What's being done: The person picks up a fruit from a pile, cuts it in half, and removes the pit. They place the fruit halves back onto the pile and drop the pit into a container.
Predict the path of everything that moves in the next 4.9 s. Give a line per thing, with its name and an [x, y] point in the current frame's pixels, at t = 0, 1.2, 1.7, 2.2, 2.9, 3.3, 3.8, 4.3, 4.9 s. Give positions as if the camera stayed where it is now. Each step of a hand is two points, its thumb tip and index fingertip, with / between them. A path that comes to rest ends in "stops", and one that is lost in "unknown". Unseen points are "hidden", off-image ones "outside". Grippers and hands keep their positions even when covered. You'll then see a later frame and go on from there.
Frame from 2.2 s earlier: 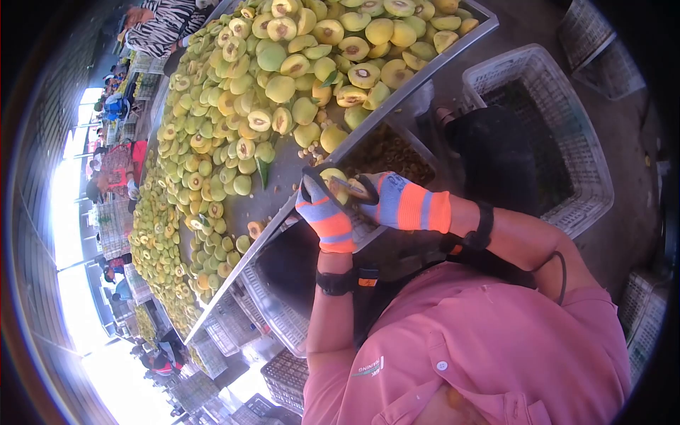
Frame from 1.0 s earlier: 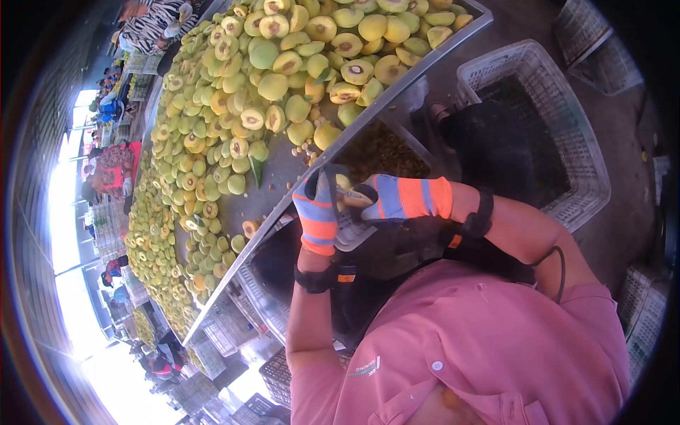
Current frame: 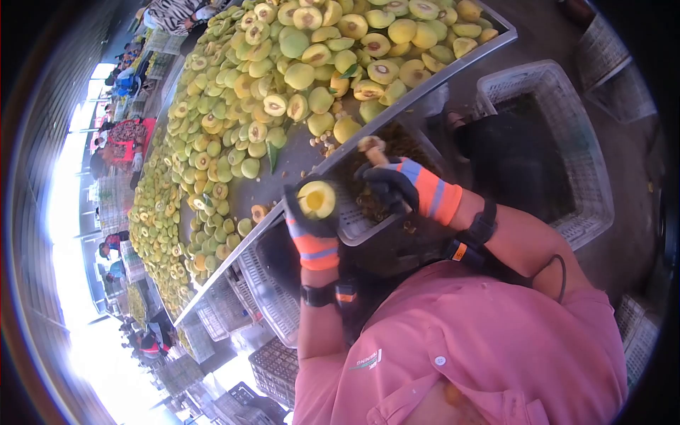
wooden-handled pitting knife: [377, 157] [380, 149] [377, 140] [367, 165] [369, 173] [375, 182] [376, 185] [379, 196] [372, 169]
yellow peach half: [346, 130] [349, 119] [333, 138] [346, 162] [356, 168] [359, 177] [364, 175] [360, 176] [346, 187]
left hand: [332, 196]/[298, 179] [355, 126]/[337, 109] [334, 154]/[326, 138] [347, 167]/[334, 147] [353, 165]/[347, 151] [355, 166]/[361, 157] [355, 165]/[361, 159] [343, 169]/[351, 157] [357, 193]/[349, 176]
right hand: [374, 173]/[365, 178] [368, 157]/[374, 173] [367, 155]/[359, 145] [366, 183]/[360, 172] [381, 194]/[380, 176] [386, 199]/[387, 191] [382, 202]/[384, 198] [389, 217]/[381, 228] [370, 186]/[374, 178]

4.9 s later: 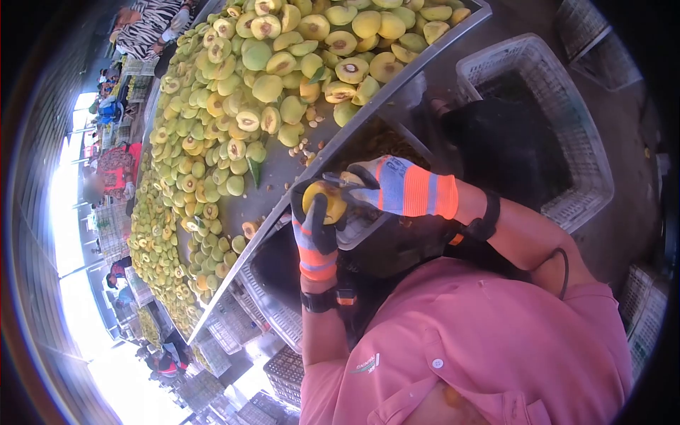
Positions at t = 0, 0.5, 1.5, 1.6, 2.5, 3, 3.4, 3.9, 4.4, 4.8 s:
wooden-handled pitting knife: [348, 180] [359, 182] [345, 193] [342, 203] [358, 183] [334, 169] [340, 167] [344, 159] [341, 178] [343, 181]
yellow peach half: [324, 202] [317, 202] [307, 220] [313, 218] [245, 303] hidden hidden hidden hidden hidden
pale green peach half with pit: [270, 118] [270, 118] [270, 118] [270, 118] [270, 118] [270, 118] [267, 127] [313, 170] [315, 176] [324, 179]
left hand: [338, 205]/[327, 188] [320, 195]/[309, 182] [321, 218]/[299, 205] [329, 219]/[308, 206] [241, 299]/[236, 298] [257, 145]/[241, 143] [277, 135]/[262, 123] [322, 180]/[300, 154] [291, 176]/[301, 161] [306, 170]/[316, 160]
right hand: [348, 198]/[353, 187] [367, 197]/[369, 177] [353, 208]/[348, 190] [350, 217]/[341, 198] [364, 196]/[367, 180] [335, 185]/[346, 173] [338, 181]/[342, 174] [332, 172]/[333, 182] [334, 197]/[331, 200] [333, 194]/[334, 201]

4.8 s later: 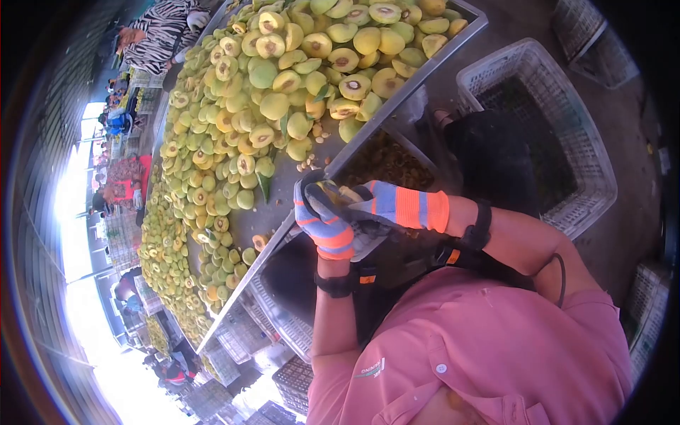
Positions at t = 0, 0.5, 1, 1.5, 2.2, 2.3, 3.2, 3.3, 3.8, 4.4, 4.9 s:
wooden-handled pitting knife: [348, 195] [359, 218] [355, 220] [359, 197] [351, 192] [352, 190] [349, 195] [349, 196] [363, 211] [361, 205] [361, 205]
pale green peach half with pit: [330, 194] [342, 214] [338, 214] [255, 268] hidden hidden hidden hidden hidden hidden hidden
yellow-green peach half: [299, 148] [299, 148] [299, 148] [299, 148] [302, 149] [297, 150] [327, 195] [330, 194] [349, 212] [340, 200] [346, 200]
left hand: [312, 186]/[322, 176] [331, 188]/[347, 196] [337, 206]/[337, 193] [260, 256]/[255, 256] [310, 151]/[283, 138] [298, 150]/[290, 147] [304, 184]/[317, 179] [298, 185]/[321, 181] [339, 197]/[336, 178] [333, 200]/[334, 187] [323, 186]/[337, 186]
right hand: [339, 209]/[340, 215] [377, 241]/[367, 235] [366, 240]/[377, 247] [351, 222]/[364, 230] [349, 212]/[347, 209] [350, 211]/[347, 208] [350, 214]/[344, 207] [350, 215]/[345, 206] [377, 227]/[377, 214] [367, 224]/[361, 220] [372, 220]/[370, 213]

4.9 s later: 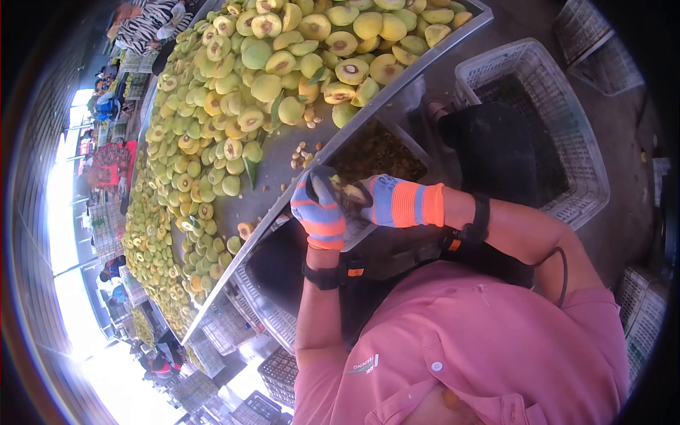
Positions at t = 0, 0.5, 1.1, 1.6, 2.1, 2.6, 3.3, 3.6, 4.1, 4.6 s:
wooden-handled pitting knife: [354, 193] [359, 199] [356, 214] [343, 225] [346, 195] [349, 179] [349, 170] [352, 174] [354, 192] [350, 205]
yellow-green peach half: [338, 187] [347, 192] [336, 200] [273, 237] hidden hidden hidden hidden hidden hidden
green peach half: [291, 110] [291, 110] [291, 110] [291, 110] [291, 110] [289, 111] [325, 170] [331, 167] [335, 182] [336, 197]
left hand: [315, 172]/[329, 173] [329, 167]/[333, 174] [330, 186]/[336, 180] [287, 219]/[270, 213] [242, 218]/[221, 211] [298, 106]/[293, 107] [330, 164]/[308, 148] [313, 157]/[315, 147] [329, 170]/[336, 162] [322, 181]/[330, 169]
right hand: [365, 209]/[362, 201] [364, 220]/[367, 214] [367, 237]/[362, 245] [363, 248]/[357, 262] [341, 212]/[347, 221] [350, 199]/[343, 196] [349, 189]/[343, 182] [350, 192]/[348, 186] [375, 234]/[365, 224] [358, 241]/[356, 240]

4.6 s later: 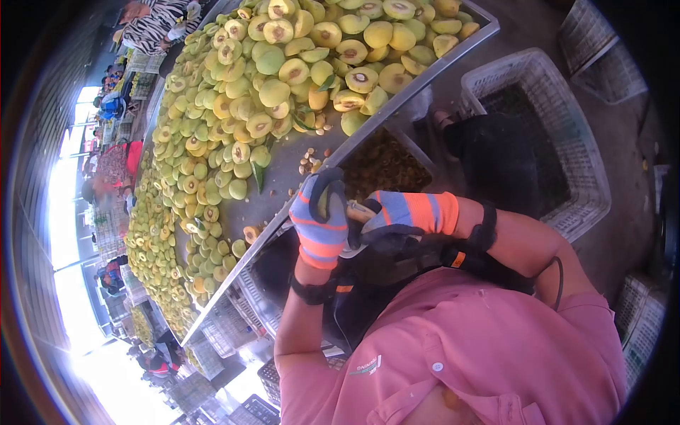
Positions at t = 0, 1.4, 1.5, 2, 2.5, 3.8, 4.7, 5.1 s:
wooden-handled pitting knife: [359, 211] [362, 216] [363, 217] [367, 233] [365, 193] [353, 192] stops
green peach half: [345, 204] [343, 202] [345, 201] [353, 216] [241, 279] hidden hidden hidden
peach half with reddish pit: [259, 124] [259, 124] [259, 124] [259, 124] [259, 124] [325, 181] [337, 180] [338, 180]
left hand: [332, 188]/[340, 176] [336, 195]/[336, 181] [334, 195]/[340, 183] [349, 209]/[352, 192] [246, 270]/[230, 272] [330, 185]/[325, 171] [329, 189]/[320, 165] [339, 192]/[320, 161]
right hand: [366, 247]/[364, 246] [376, 250]/[373, 252] [376, 248]/[371, 249] [386, 255]/[382, 267] [354, 206]/[358, 222] [348, 214]/[339, 207] [352, 209]/[343, 196] [360, 211]/[357, 199]

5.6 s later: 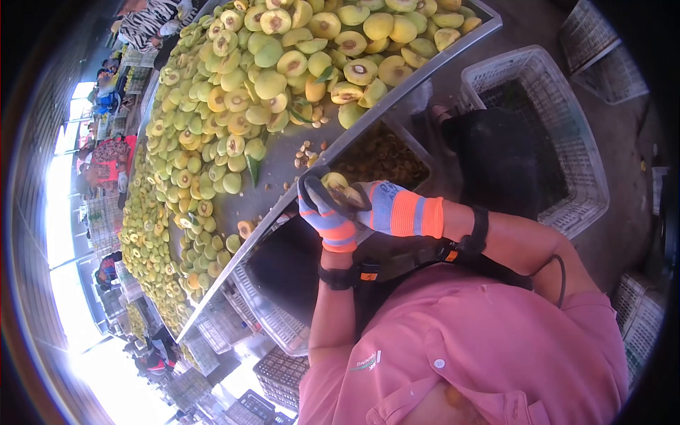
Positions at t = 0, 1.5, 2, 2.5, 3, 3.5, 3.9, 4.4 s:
wooden-handled pitting knife: [352, 197] [320, 173] [324, 170] [323, 179] [325, 174] [354, 208] [350, 225] [348, 190]
peach half with reddish pit: [336, 186] [280, 167] [301, 169] [288, 176] [290, 164] [302, 199] [313, 231] [227, 281]
left hand: [317, 180]/[324, 169] [295, 161]/[287, 147] [296, 157]/[290, 150] [286, 166]/[288, 156] [301, 157]/[307, 148] [330, 195]/[340, 183] [342, 214]/[335, 197] [240, 272]/[223, 270]
right hand: [358, 216]/[355, 205] [310, 195]/[305, 187] [323, 192]/[324, 186] [318, 199]/[319, 192] [327, 192]/[337, 201] [367, 231]/[364, 241] [353, 245]/[362, 257] [345, 211]/[355, 213]

